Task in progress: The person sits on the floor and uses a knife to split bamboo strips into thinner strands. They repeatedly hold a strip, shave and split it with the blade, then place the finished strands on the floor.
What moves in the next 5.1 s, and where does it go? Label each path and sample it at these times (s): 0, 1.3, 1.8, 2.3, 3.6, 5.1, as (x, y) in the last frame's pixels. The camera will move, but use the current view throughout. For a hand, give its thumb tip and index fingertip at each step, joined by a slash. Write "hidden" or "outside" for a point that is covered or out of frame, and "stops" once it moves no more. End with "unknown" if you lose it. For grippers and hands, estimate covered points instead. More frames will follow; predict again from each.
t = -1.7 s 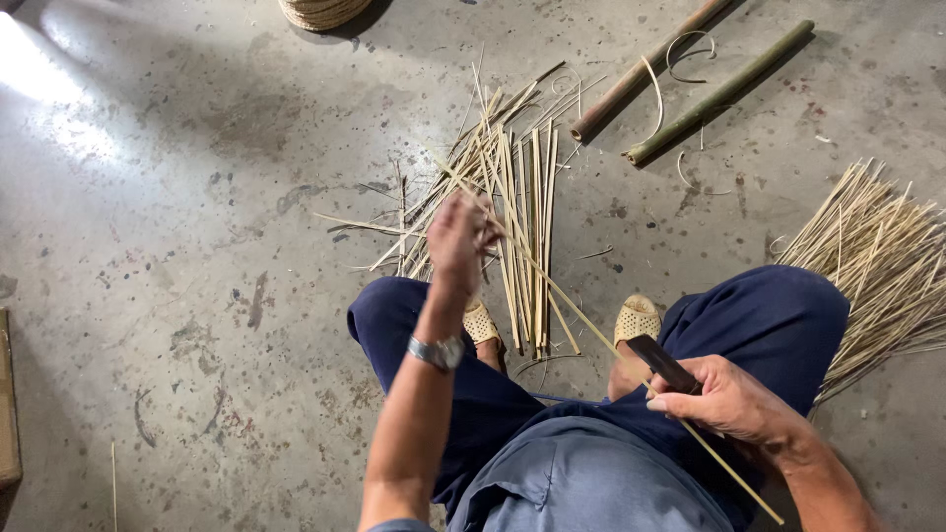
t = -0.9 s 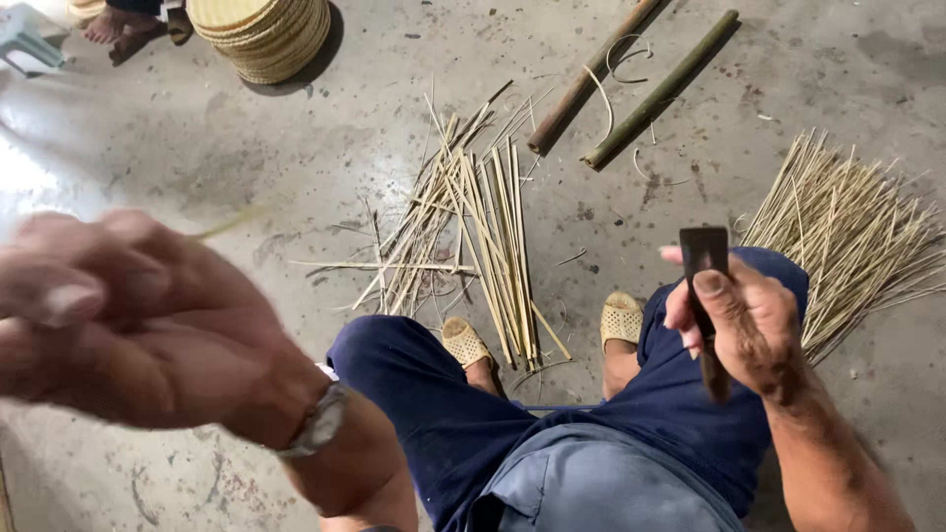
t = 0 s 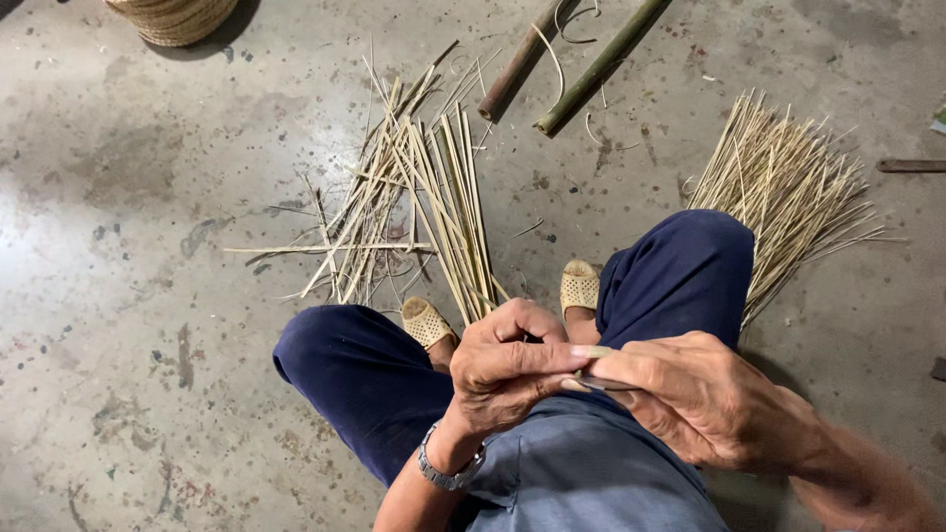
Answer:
knife with wooden handle: (621, 386) (609, 396) (603, 429) (601, 430) (592, 400) (613, 328)
thin green bamboo strip: hidden (452, 298) (473, 309) (464, 313) (444, 322) (576, 331)
left hand: (581, 386)/(580, 349) (582, 384)/(579, 354) (582, 402)/(575, 375) (579, 407)/(574, 378) (576, 385)/(571, 365) (557, 360)/(546, 307)
right hand: (616, 406)/(596, 362) (622, 412)/(590, 367) (621, 428)/(592, 386) (612, 432)/(591, 388) (619, 425)/(579, 371) (613, 356)/(596, 331)

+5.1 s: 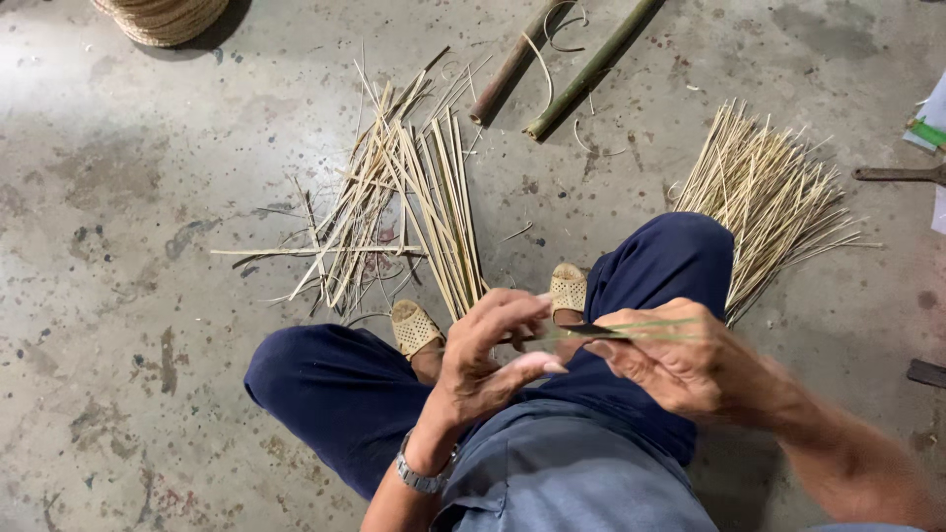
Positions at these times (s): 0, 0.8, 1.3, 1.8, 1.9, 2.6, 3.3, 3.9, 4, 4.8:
knife with wooden handle: (606, 332) (610, 342) (635, 347) (610, 336) (628, 330) (599, 331) (598, 340) (604, 339) (603, 341) (577, 345)
thin green bamboo strip: (569, 335) (659, 335) (695, 337) (691, 321) (707, 315) (690, 308) (710, 302) (711, 312) (709, 309) (721, 318)
left hand: (551, 365)/(539, 312) (567, 368)/(557, 314) (524, 364)/(520, 342) (560, 353)/(546, 307) (533, 353)/(519, 314) (549, 358)/(534, 306) (536, 358)/(533, 339) (520, 364)/(511, 328) (513, 365)/(507, 341) (547, 360)/(545, 328)
right hand: (605, 360)/(589, 335) (604, 361)/(592, 347) (622, 365)/(614, 347) (603, 345)/(598, 339) (614, 346)/(605, 329) (594, 353)/(584, 340) (585, 363)/(580, 348) (594, 363)/(587, 347) (594, 361)/(587, 345) (566, 363)/(556, 345)

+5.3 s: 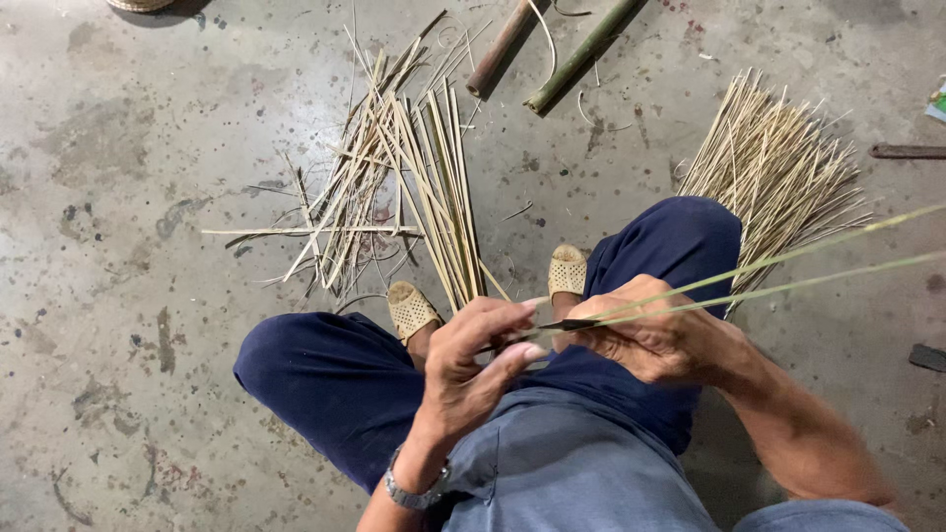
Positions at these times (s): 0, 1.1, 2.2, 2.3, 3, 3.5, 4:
knife with wooden handle: (584, 325) (634, 305) (587, 310) (587, 310) (729, 278) (744, 314) (570, 266)
thin green bamboo strip: (732, 275) (618, 256) (557, 149) (557, 149) (443, 232) (468, 252) (534, 199)
thin pale bamboo strand: hidden (647, 250) (617, 144) (617, 144) (730, 169) (750, 187) hidden
left hand: (535, 351)/(528, 313) (525, 335)/(522, 324) (530, 311)/(533, 316) (526, 309)/(529, 314) (439, 277)/(445, 272) (455, 288)/(457, 283) (498, 315)/(498, 313)
right hand: (580, 344)/(571, 330) (606, 308)/(589, 288) (554, 285)/(552, 287) (555, 286)/(552, 288) (710, 232)/(714, 234) (731, 261)/(728, 270) (542, 234)/(530, 229)

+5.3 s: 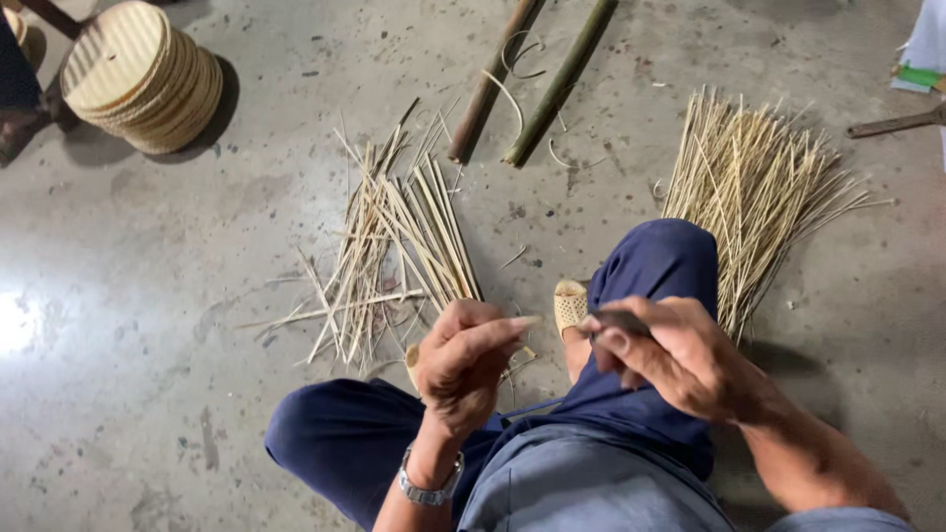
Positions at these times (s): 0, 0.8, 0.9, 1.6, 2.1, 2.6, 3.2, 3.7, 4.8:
knife with wooden handle: (628, 327) (574, 397) (574, 397) (572, 391) (602, 405) (578, 404) (567, 394) (567, 395) (548, 398)
left hand: (524, 341)/(518, 326) (540, 392)/(531, 367) (540, 391)/(528, 369) (539, 384)/(525, 364) (529, 418)/(516, 395) (534, 406)/(524, 387) (525, 397)/(519, 376) stops
right hand: (616, 337)/(593, 325) (592, 417)/(558, 375) (592, 415)/(557, 374) (586, 407)/(551, 369) (589, 426)/(556, 388) (593, 419)/(572, 392) (579, 411)/(553, 376) (578, 409)/(554, 374) (577, 409)/(571, 389)

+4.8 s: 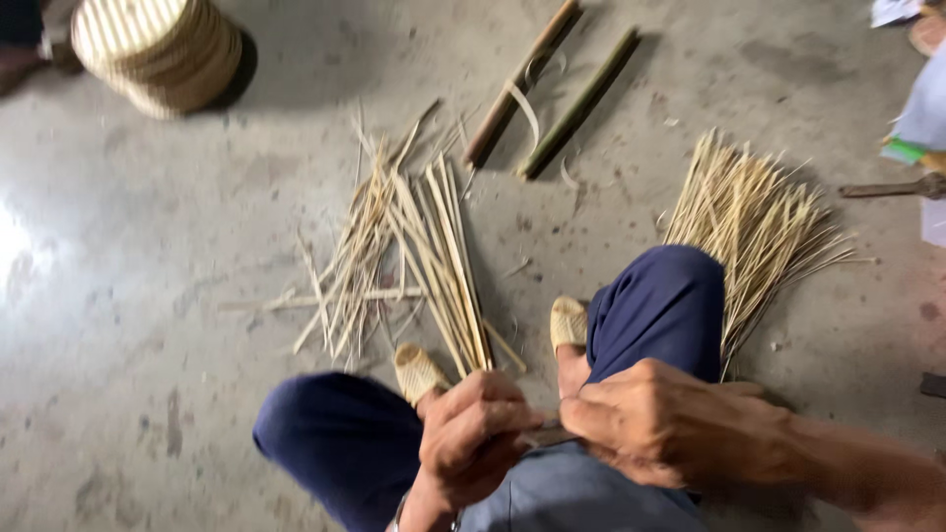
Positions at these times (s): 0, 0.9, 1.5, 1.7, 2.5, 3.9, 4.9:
knife with wooden handle: (562, 434) (529, 425) (562, 326) (551, 321) (532, 307) (580, 368) (587, 342)
thin green bamboo strip: hidden hidden (508, 375) (505, 366) (482, 327) (487, 312) (518, 346)
left hand: (546, 438)/(534, 412) (542, 443)/(524, 411) (512, 375)/(495, 368) (502, 370)/(485, 363) (479, 345)/(475, 330) (479, 324)/(458, 308) (518, 351)/(481, 331)
right hand: (590, 449)/(588, 428) (560, 436)/(574, 428) (567, 355)/(532, 303) (554, 344)/(514, 307) (524, 339)/(486, 292) (512, 337)/(475, 318) (561, 371)/(519, 314)

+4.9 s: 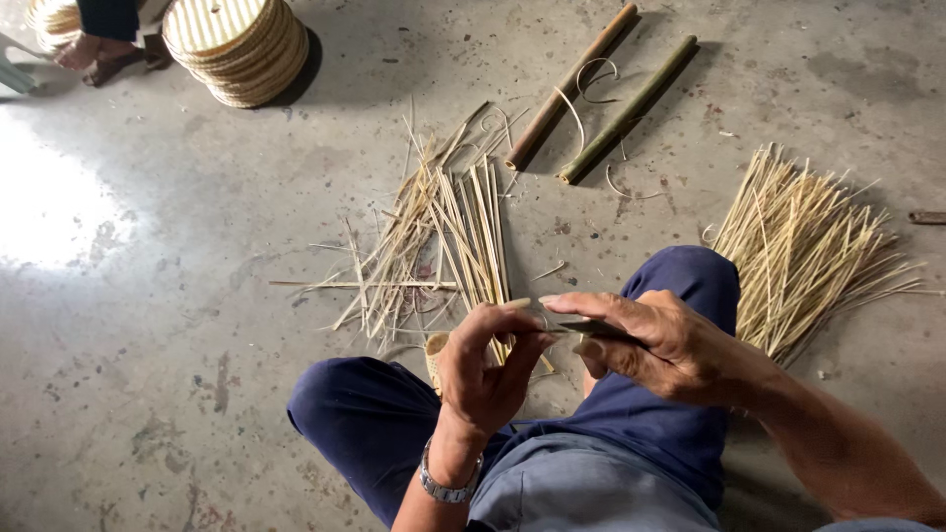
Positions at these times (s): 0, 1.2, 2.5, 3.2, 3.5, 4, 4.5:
knife with wooden handle: (613, 332) (664, 302) (753, 339) (622, 360) (622, 375) (615, 386) (610, 387)
thin green bamboo strip: (547, 330) (581, 278) (297, 255) (592, 354) hidden hidden hidden
left hand: (547, 335)/(513, 310) (551, 335)/(524, 300) (158, 258)/(166, 241) (597, 368)/(585, 343) (596, 378)/(588, 348) (591, 388)/(584, 357) (587, 394)/(580, 361)
right hand: (587, 358)/(550, 302) (634, 287)/(623, 293) (750, 269)/(722, 277) (637, 379)/(621, 348) (633, 398)/(608, 362) (629, 409)/(595, 367) (628, 409)/(592, 375)

